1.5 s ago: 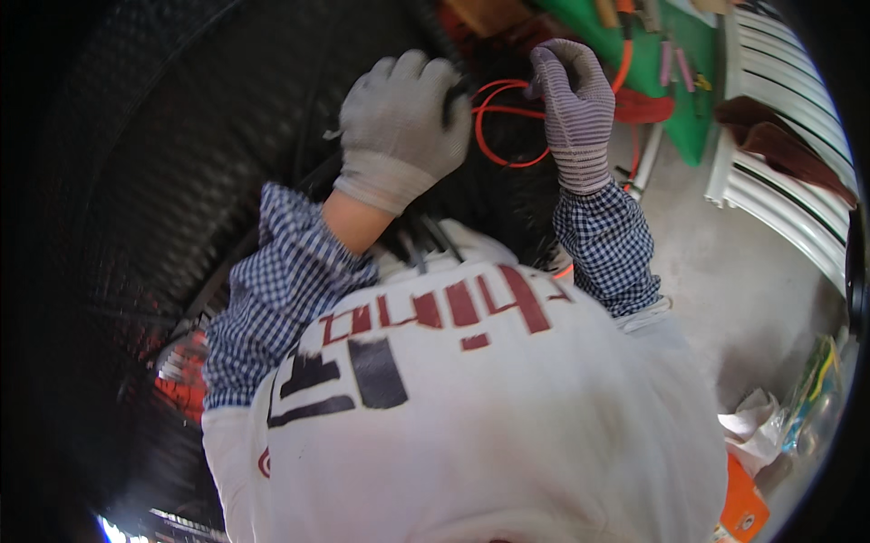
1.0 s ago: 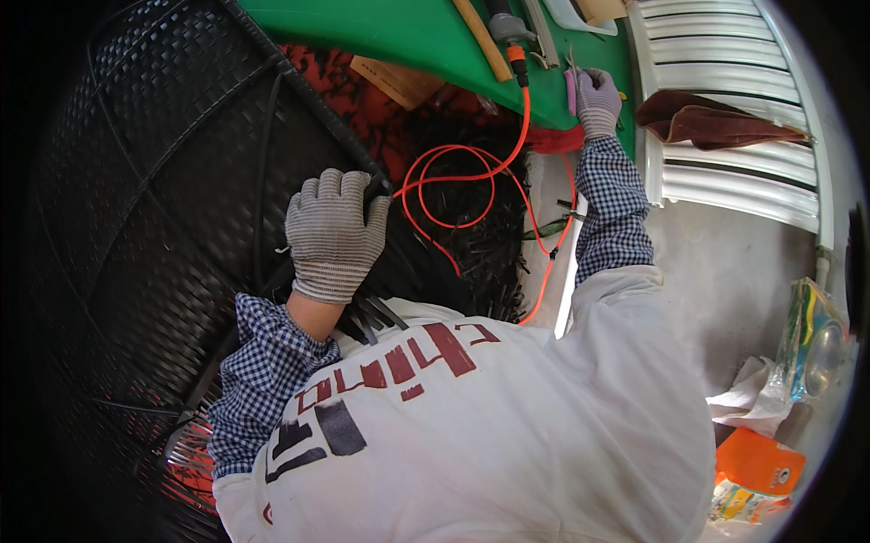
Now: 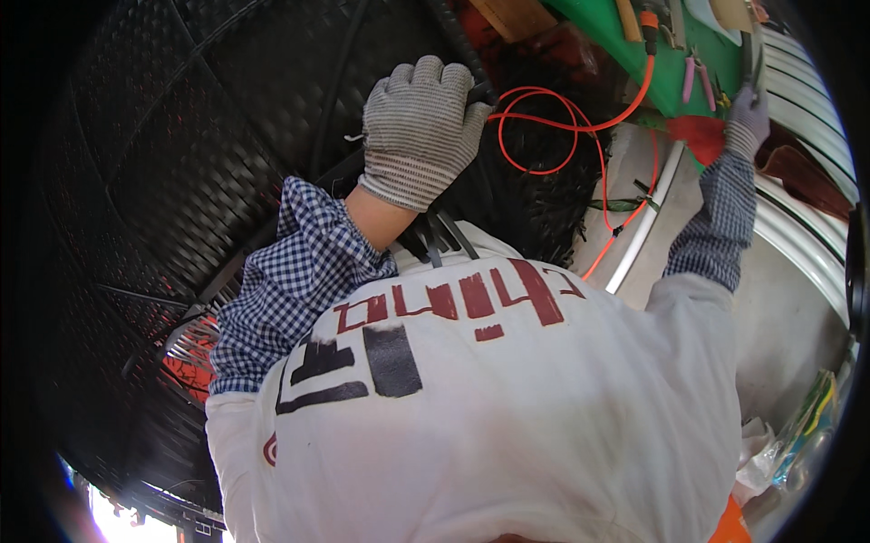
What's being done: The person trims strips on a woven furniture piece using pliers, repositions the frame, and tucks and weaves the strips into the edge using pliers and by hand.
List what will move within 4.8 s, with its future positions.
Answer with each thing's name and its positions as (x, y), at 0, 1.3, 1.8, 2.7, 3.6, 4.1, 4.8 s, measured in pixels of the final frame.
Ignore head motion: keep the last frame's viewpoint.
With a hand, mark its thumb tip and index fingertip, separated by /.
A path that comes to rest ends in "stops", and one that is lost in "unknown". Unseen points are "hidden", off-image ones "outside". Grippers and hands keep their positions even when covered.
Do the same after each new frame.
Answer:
curved metal weaving tool with red cloth: (748, 65) (547, 112) (529, 108) (539, 110) (538, 116) (535, 106) (539, 126)
black woven furniture piece: (204, 170) (208, 185) (208, 186) (206, 189) (198, 191) (200, 190) (198, 181)
black plastic weaving strip: (480, 92) (490, 91) (483, 87) (483, 88) (480, 81) (476, 82) (474, 73)
left hand: (477, 100)/(462, 82) (496, 102)/(467, 80) (493, 96)/(463, 79) (492, 97)/(462, 78) (478, 90)/(455, 81) (479, 91)/(454, 80) (461, 81)/(451, 69)
right hand: (741, 77)/(744, 77) (568, 143)/(549, 101) (549, 144)/(531, 106) (556, 137)/(539, 98) (551, 142)/(542, 97) (548, 133)/(531, 93) (539, 148)/(543, 113)

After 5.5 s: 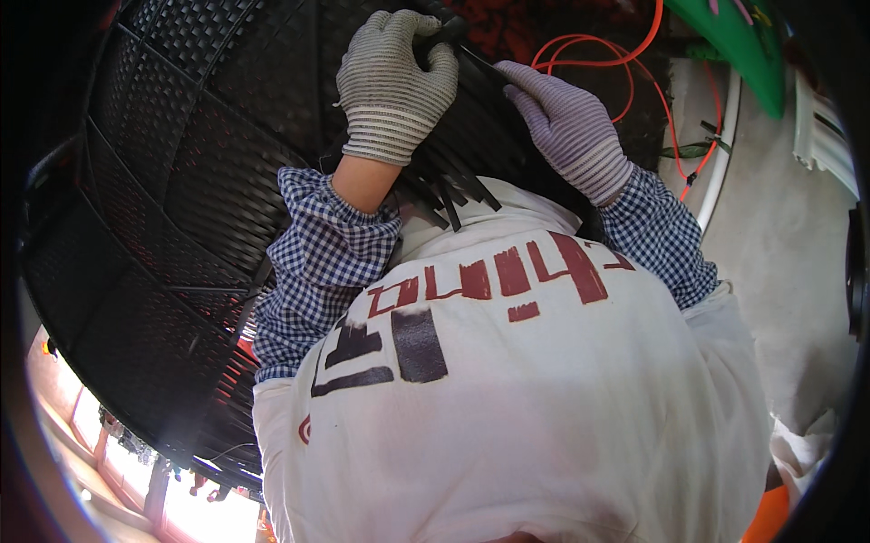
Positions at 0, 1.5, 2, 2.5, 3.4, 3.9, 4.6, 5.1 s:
curved metal weaving tool with red cloth: (503, 76) (504, 65) (506, 37) (509, 29) (526, 3) (527, 24) (530, 22) (519, 22)
black woven furniture piece: (211, 183) (206, 193) (223, 192) (229, 193) stops
black plastic weaving strip: (446, 33) (427, 38) (438, 32) (453, 29) (446, 24) stops
left hand: (439, 42)/(429, 24) (438, 42)/(410, 31) (444, 40)/(417, 36) (455, 38)/(431, 36) (450, 31)/(424, 30) unknown
right hand: (507, 93)/(500, 63) (509, 79)/(501, 49) (527, 60)/(491, 18) (524, 48)/(485, 16) (568, 51)/(535, 5) (560, 49)/(523, 15) (563, 44)/(529, 16) (553, 46)/(519, 14)

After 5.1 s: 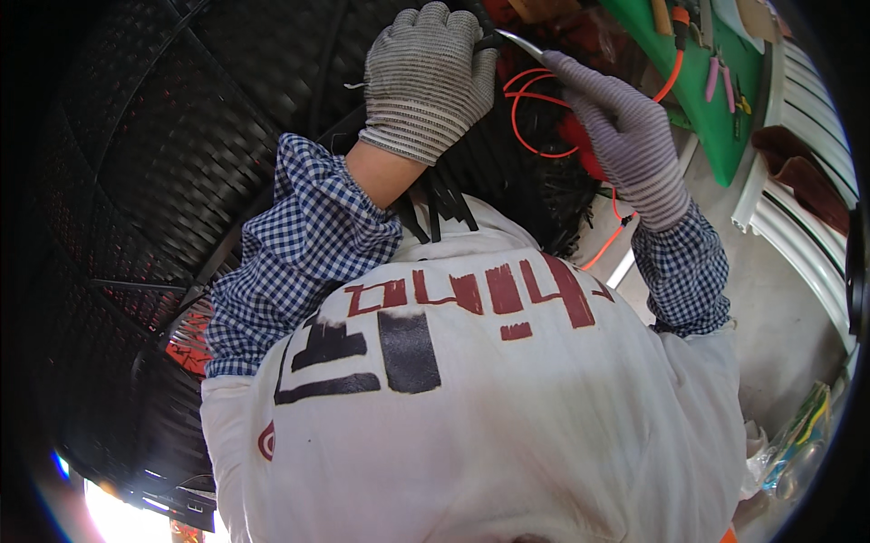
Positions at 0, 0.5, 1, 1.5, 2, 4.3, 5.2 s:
black woven furniture piece: (190, 163) (192, 164) (193, 164) (191, 162) (191, 168) (199, 161) (195, 140)
right hand: (572, 92)/(555, 55) (581, 91)/(560, 56) (578, 90)/(557, 58) (582, 91)/(561, 53) (590, 89)/(563, 53) (583, 95)/(556, 58) (574, 88)/(561, 49)

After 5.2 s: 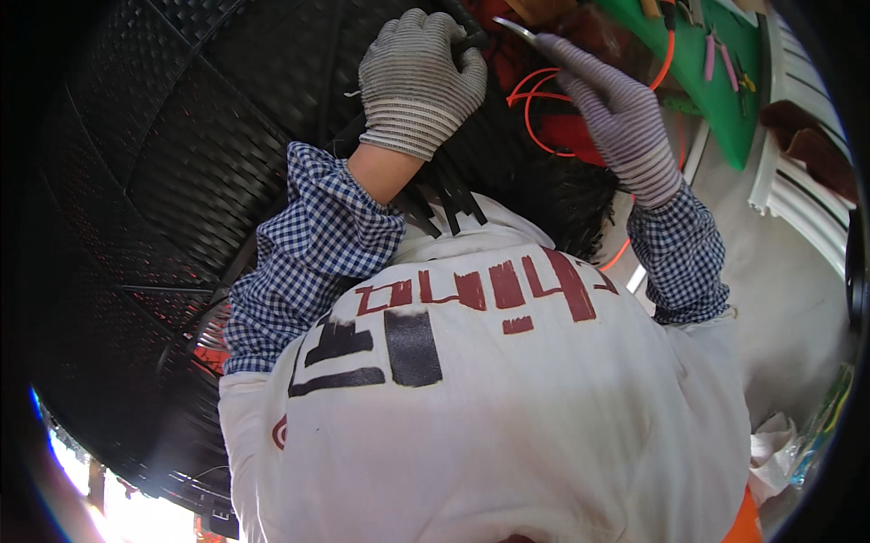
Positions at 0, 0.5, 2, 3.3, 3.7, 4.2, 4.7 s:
curved metal weaving tool with red cloth: (546, 48) (550, 67) (498, 49) (419, 11) (460, 18) (522, 46) (518, 51)
black woven furniture piece: (204, 166) (203, 139) (247, 88) (241, 66) (242, 84) (216, 135) (211, 141)
black plastic weaving strip: (470, 42) (440, 30) (446, 23) outside (438, 17) (441, 45) (466, 53)
left hand: (472, 53)/(455, 35) (440, 34)/(426, 21) (442, 30)/(428, 16) outside (435, 25)/(419, 20) (445, 54)/(428, 40) (463, 59)/(449, 45)
right hand: (564, 78)/(547, 39) (527, 67)/(533, 36) (476, 44)/(477, 27) (422, 4)/outside (453, 40)/(467, 14) (519, 62)/(526, 24) (492, 55)/(486, 52)

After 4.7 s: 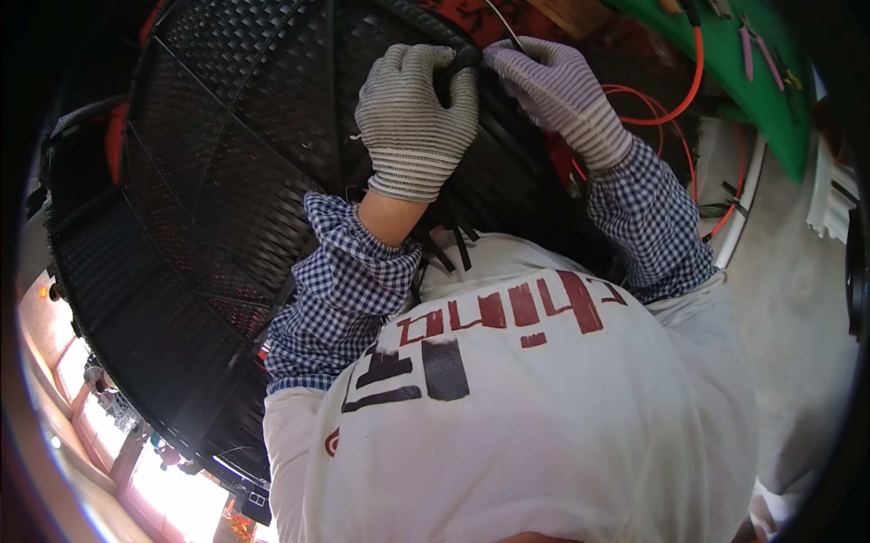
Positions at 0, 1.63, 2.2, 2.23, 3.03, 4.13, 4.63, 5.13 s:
curved metal weaving tool with red cloth: (518, 43) (528, 42) (513, 39) (513, 39) (504, 33) (487, 15) (471, 37) (445, 37)
black woven furniture piece: (245, 183) (240, 217) (240, 219) (240, 219) (243, 225) (220, 216) (227, 187) (223, 186)
black plastic weaving strip: (465, 58) (471, 44) (464, 44) (464, 44) (453, 39) (434, 31) (427, 32) (431, 42)
left hand: (464, 65)/(445, 55) (471, 51)/(452, 41) (467, 51)/(446, 42) (466, 51)/(445, 42) (455, 49)/(431, 44) (437, 37)/(413, 28) (423, 40)/(410, 24) (426, 41)/(414, 31)
right hand: (489, 54)/(489, 53) (550, 57)/(514, 25) (521, 46)/(493, 25) (523, 45)/(494, 22) (519, 42)/(480, 18) (500, 28)/outside (461, 47)/(464, 19) (448, 50)/(457, 24)

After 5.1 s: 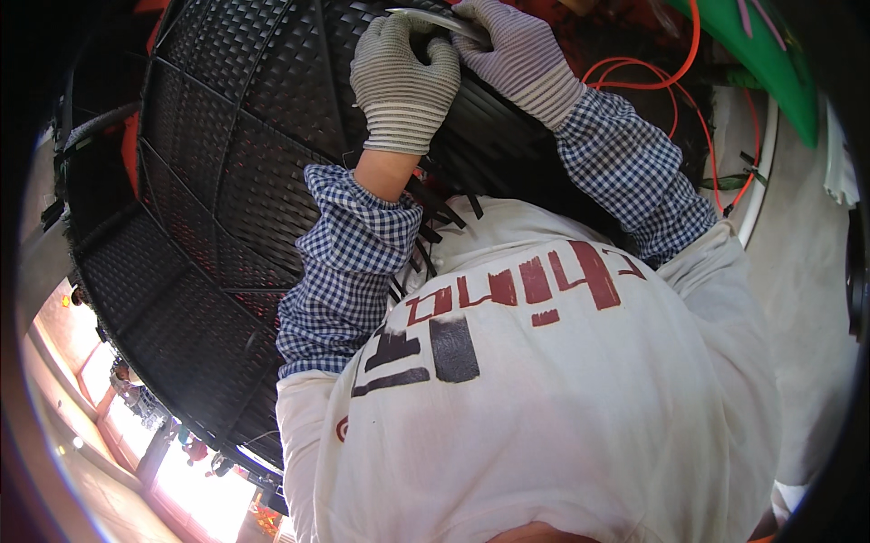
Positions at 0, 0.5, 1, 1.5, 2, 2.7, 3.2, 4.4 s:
curved metal weaving tool with red cloth: (451, 26) outside (739, 6) hidden hidden hidden hidden hidden
black woven furniture piece: (247, 170) (248, 169) (236, 177) (244, 191) (251, 193) (263, 195) (257, 202) (257, 184)
black plastic weaving strip: (440, 33) (450, 37) (449, 39) (458, 29) (462, 30) (471, 30) (464, 29) (444, 6)
left hand: (434, 32)/(422, 23) (458, 40)/(435, 35) (453, 40)/(431, 36) (465, 32)/(441, 28) (462, 37)/(442, 27) (464, 44)/(455, 21) (459, 36)/(444, 21) (444, 15)/(428, 9)
right hand: (458, 39)/(463, 14) outside unknown

